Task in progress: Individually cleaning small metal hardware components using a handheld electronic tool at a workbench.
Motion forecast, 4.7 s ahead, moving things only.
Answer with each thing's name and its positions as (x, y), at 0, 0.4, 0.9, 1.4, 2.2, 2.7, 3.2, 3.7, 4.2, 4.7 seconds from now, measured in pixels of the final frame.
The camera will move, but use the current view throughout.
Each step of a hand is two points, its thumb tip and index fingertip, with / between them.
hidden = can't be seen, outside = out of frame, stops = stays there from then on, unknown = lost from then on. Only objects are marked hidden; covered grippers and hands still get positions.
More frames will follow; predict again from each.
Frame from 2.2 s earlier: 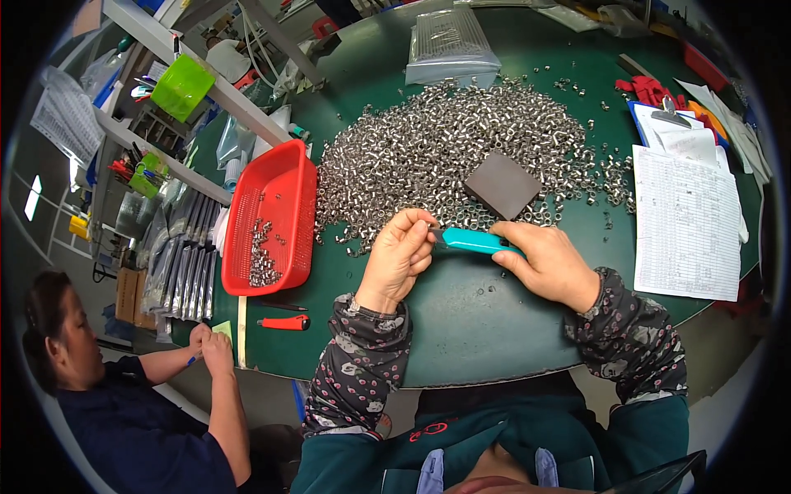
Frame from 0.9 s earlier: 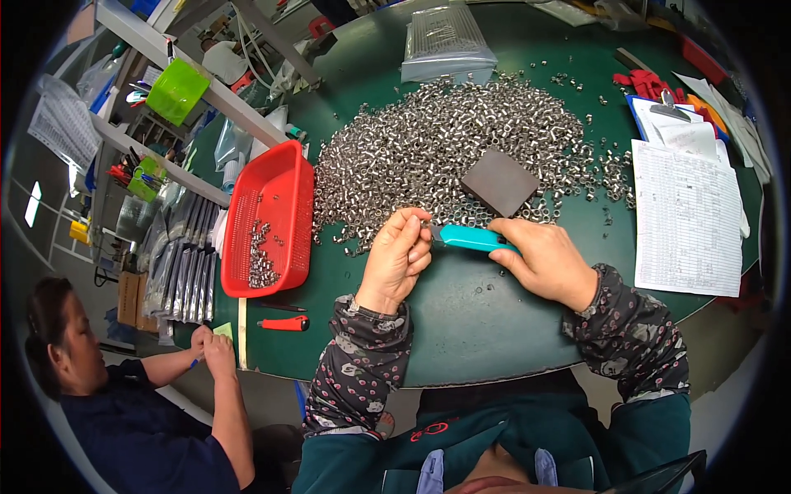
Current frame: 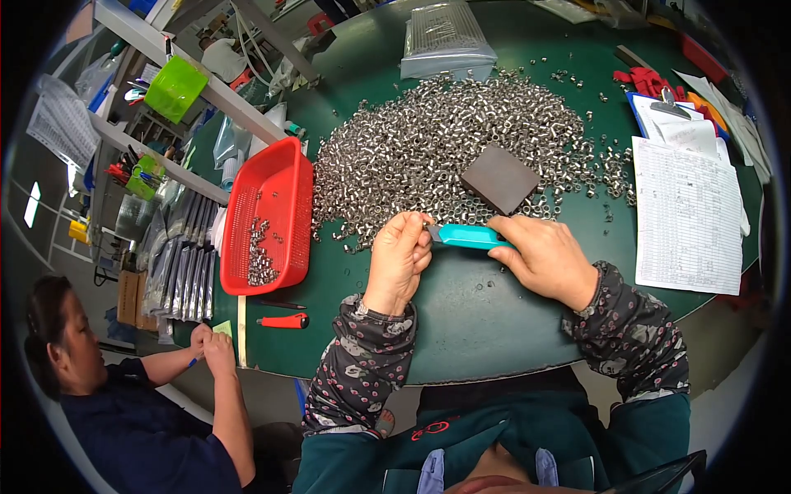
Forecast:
small silver metal fitting: (426, 225) (428, 224) (429, 228) (436, 237) (450, 252) (431, 223) (429, 220) (430, 226) stops
left hand: (414, 214)/(427, 221) (415, 213)/(427, 224) (420, 217)/(426, 232) (430, 227)/(430, 244) (447, 244)/(440, 259) (419, 218)/(429, 219) (419, 218)/(424, 211) (420, 221)/(427, 218) (421, 223)/(431, 221) (424, 227)/(433, 227)
right hand: (496, 253)/(496, 231) (498, 254)/(498, 229) (502, 252)/(500, 225) (511, 252)/(505, 226) (526, 239)/(514, 224) (514, 244)/(511, 220) (500, 250)/(495, 232) (500, 252)/(495, 233) (503, 250)/(502, 225) (509, 246)/(506, 221)

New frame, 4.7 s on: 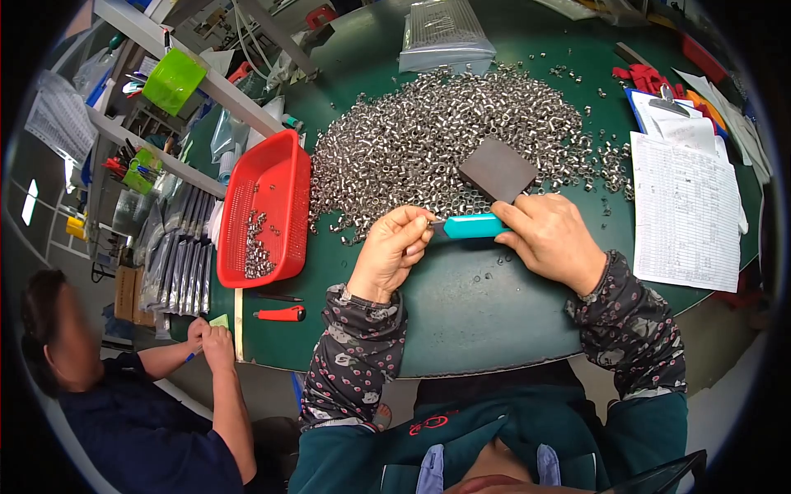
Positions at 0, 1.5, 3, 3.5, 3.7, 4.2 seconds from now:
left hand: (422, 219)/(431, 219) (424, 229)/(417, 225) (415, 210)/(427, 216) (408, 203)/(422, 221) (408, 203)/(424, 219) (419, 208)/(424, 221)

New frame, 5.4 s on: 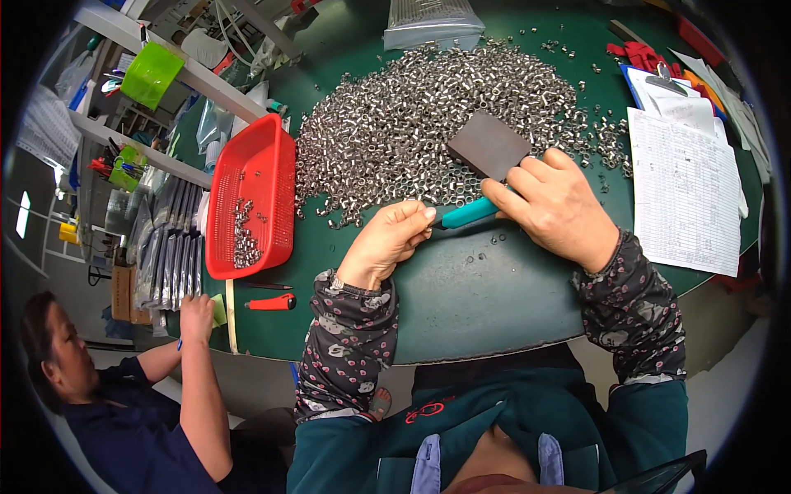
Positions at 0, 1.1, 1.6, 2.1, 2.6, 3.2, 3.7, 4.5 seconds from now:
teal utility knife: (475, 211) (468, 207) (467, 205) (468, 203) (475, 189) (470, 224) (469, 231) (480, 169)
small silver metal fitting: (434, 219) (417, 192) (416, 194) (419, 198) (408, 192) (398, 181) (395, 186) hidden
left hand: (431, 211)/(426, 229) (404, 190)/(411, 185) (405, 192)/(416, 191) (408, 193)/(419, 192) (392, 181)/(410, 196) (386, 179)/(401, 172) (384, 183)/(396, 180) (219, 194)/(222, 184)
right hand: (514, 206)/(502, 189) (491, 220)/(487, 202) (492, 221)/(488, 199) (495, 218)/(493, 191) (502, 210)/(501, 183) (498, 233)/(500, 211) (496, 241)/(497, 217) (499, 191)/(508, 165)

